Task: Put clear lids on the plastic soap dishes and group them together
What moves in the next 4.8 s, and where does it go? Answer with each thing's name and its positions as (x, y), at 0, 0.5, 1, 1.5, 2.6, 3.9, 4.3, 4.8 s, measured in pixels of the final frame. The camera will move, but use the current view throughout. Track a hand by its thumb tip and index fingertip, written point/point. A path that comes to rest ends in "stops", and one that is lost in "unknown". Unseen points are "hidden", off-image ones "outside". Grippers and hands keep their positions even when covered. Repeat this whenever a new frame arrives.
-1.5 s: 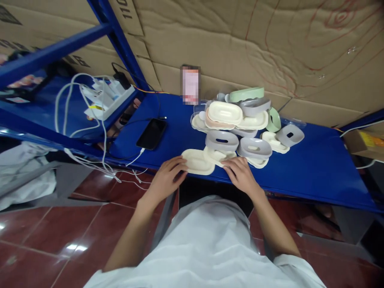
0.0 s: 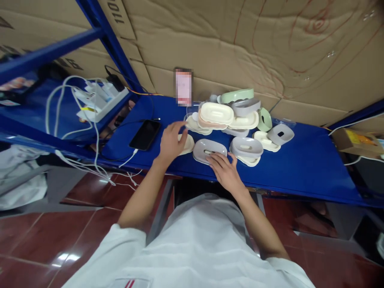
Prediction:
gray soap dish tray: (210, 151) (210, 152) (211, 152) (210, 153) (215, 156) (217, 159) stops
clear lid with sticker: (192, 111) (192, 103) (186, 122) (211, 150) (216, 153) (218, 155) stops
left hand: (186, 130)/(188, 123) (181, 103)/(181, 98) (192, 127)/(192, 124) (208, 167)/(212, 152) (204, 164)/(206, 148) (207, 167)/(211, 149) (206, 167)/(213, 151) (206, 168)/(212, 152)
right hand: (213, 165)/(206, 158) (212, 166)/(205, 159) (212, 167)/(221, 148) (217, 166)/(218, 150) (221, 168)/(217, 152) (224, 172)/(225, 156) (224, 174)/(224, 157) (224, 173)/(222, 157)

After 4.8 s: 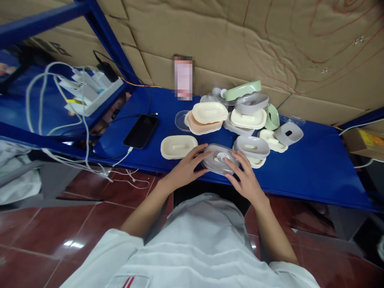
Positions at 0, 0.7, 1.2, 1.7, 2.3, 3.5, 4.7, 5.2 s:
cream soap dish base: (178, 146) (178, 146) (178, 146) (178, 146) (192, 160) (208, 165) (214, 166) (213, 165)
gray soap dish tray: (220, 161) (215, 162) (160, 107) (176, 112) stops
clear lid with sticker: (220, 158) (215, 159) (160, 103) (176, 109) stops
clear lid with sticker: (182, 121) (182, 121) (182, 121) (182, 121) (182, 121) (185, 124) (216, 164) (215, 162)
left hand: (207, 169)/(214, 152) (198, 167)/(209, 153) (156, 119)/(150, 102) (169, 128)/(170, 111) (191, 170)/(194, 165) (182, 130)/(185, 128) (202, 151)/(205, 149) (204, 174)/(208, 157)
right hand: (227, 175)/(225, 159) (223, 178)/(224, 158) (219, 173)/(221, 153) (219, 172)/(218, 156) (194, 163)/(189, 151) (216, 177)/(212, 167) (223, 175)/(218, 163) (221, 175)/(220, 160)

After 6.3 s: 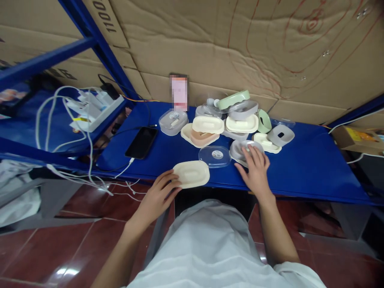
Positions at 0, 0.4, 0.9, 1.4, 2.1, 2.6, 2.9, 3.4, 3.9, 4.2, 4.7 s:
cream soap dish base: (191, 174) (209, 174) (200, 178) (201, 185) hidden hidden hidden hidden hidden hidden hidden
clear lid with sticker: (215, 156) (215, 156) (215, 156) (215, 156) (213, 150) (195, 158) (191, 163) (191, 164) (192, 164) (193, 164) (163, 146)
gray soap dish tray: (245, 150) (247, 152) (223, 168) (204, 172) (189, 170) (192, 166) (192, 167) (192, 167) (193, 167) (193, 167) (164, 150)
left hand: (176, 188)/(181, 185) (195, 185)/(199, 183) (192, 188)/(193, 173) (194, 188)/(195, 172) (183, 184)/(183, 173) (189, 179)/(181, 157) (189, 178)/(182, 156) (188, 179)/(182, 161) (188, 180)/(182, 162) (190, 180)/(183, 160) (173, 159)/(165, 145)
right hand: (236, 164)/(239, 149) (244, 166)/(242, 155) (223, 185)/(216, 178) (204, 186)/(195, 182) (219, 161)/(217, 147) (207, 171)/(202, 161) (199, 176)/(193, 166) (204, 176)/(191, 168) (206, 176)/(189, 171) (201, 177)/(190, 168) (205, 172)/(200, 161)

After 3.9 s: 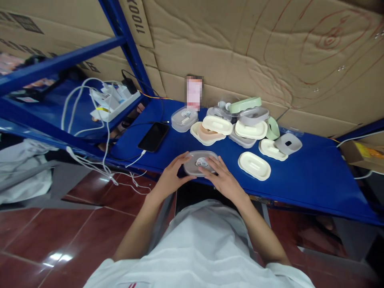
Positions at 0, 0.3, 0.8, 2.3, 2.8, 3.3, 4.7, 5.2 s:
clear lid with sticker: (201, 162) (202, 162) (175, 142) stops
gray soap dish tray: (200, 165) (201, 165) (175, 146) stops
pink soap dish tray: (209, 133) (209, 133) (209, 133) (219, 160) (209, 164) (214, 165) (215, 166) (212, 161)
clear lid with sticker: hidden hidden hidden (222, 110) (222, 110) (223, 105) (215, 162) (211, 157)
left hand: (195, 177)/(191, 159) (197, 177)/(192, 157) (183, 155)/(178, 140) (206, 174)/(211, 170) (201, 177)/(201, 172) (204, 178)/(205, 174) (205, 177)/(206, 164) (204, 171)/(200, 158)
right hand: (212, 175)/(198, 168) (208, 175)/(198, 166) (212, 171)/(208, 159) (224, 179)/(221, 166) (221, 174)/(211, 170) (223, 102)/(223, 104) (223, 177)/(223, 162) (228, 176)/(235, 157)

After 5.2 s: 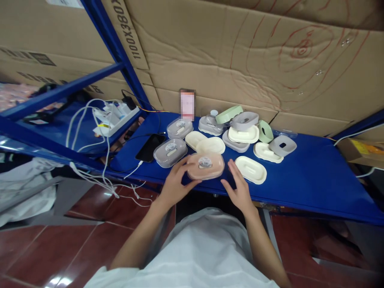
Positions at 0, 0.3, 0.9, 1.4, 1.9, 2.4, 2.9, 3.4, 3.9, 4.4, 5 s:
pink soap dish tray: (205, 167) (176, 126) stops
cream soap dish base: (211, 146) (211, 146) (211, 148) (207, 161) (200, 161) stops
clear lid with sticker: (205, 163) (176, 122) stops
cream soap dish base: (251, 170) (251, 170) (250, 168) (243, 169) (244, 169) (232, 186) (232, 189) hidden hidden hidden hidden
gray soap dish tray: (235, 143) (235, 143) (235, 143) (235, 143) (243, 146) (233, 173) (231, 177) (230, 176) (231, 177) (232, 180) (194, 160)
clear lid with sticker: hidden hidden hidden hidden hidden (240, 146) (240, 146) (241, 149) (232, 168) (232, 175) (193, 156)
left hand: (198, 178)/(194, 164) (177, 138)/(166, 124) (201, 155)/(201, 141) (198, 172)/(201, 170) (228, 181)/(236, 176) (218, 186)/(225, 180) (220, 187)/(224, 184) (220, 187)/(223, 183) (220, 186)/(225, 171) (222, 188)/(228, 175) (193, 172)/(183, 160)
right hand: (223, 181)/(228, 162) (223, 180)/(221, 166) (243, 180)/(241, 169) (250, 165)/(245, 158) (254, 153)/(251, 148) (247, 191)/(241, 183) (241, 172)/(237, 166) (254, 150)/(251, 151) (249, 178)/(248, 166) (243, 184)/(236, 171) (234, 191)/(243, 166)

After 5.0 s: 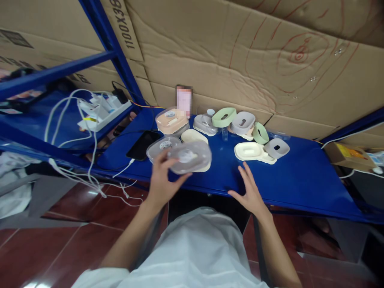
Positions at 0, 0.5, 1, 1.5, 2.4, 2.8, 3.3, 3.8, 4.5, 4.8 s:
cream soap dish base: (204, 167) (193, 161) (194, 161) (194, 161) (197, 161) (201, 171) (208, 179) (205, 179) (204, 178) hidden
gray soap dish tray: (190, 160) (165, 150) (159, 151) (156, 149) (158, 147) stops
clear lid with sticker: (189, 156) (164, 146) (157, 146) (154, 144) (157, 143) stops
green soap dish tray: (224, 118) (224, 118) (224, 118) (224, 118) (224, 118) (223, 119) (208, 166) (206, 167) (204, 166) (201, 168)
clear lid with sticker: hidden hidden hidden hidden (232, 145) (230, 146) (230, 146) (230, 146) (215, 159) (203, 164)
left hand: (189, 172)/(178, 159) (169, 161)/(152, 146) (169, 161)/(145, 145) (168, 160)/(135, 144) (193, 175)/(198, 168) (193, 181)/(198, 180) (198, 176)/(204, 170) (198, 178)/(201, 173) (198, 176)/(198, 157) (197, 178)/(198, 159)
right hand: (229, 191)/(239, 166) (205, 184)/(201, 167) (207, 167)/(205, 155) (215, 156)/(216, 143) (241, 158)/(247, 147) (222, 130)/(220, 126) (222, 182)/(214, 171) (214, 185)/(207, 174) (225, 166)/(221, 153) (213, 181)/(201, 171)

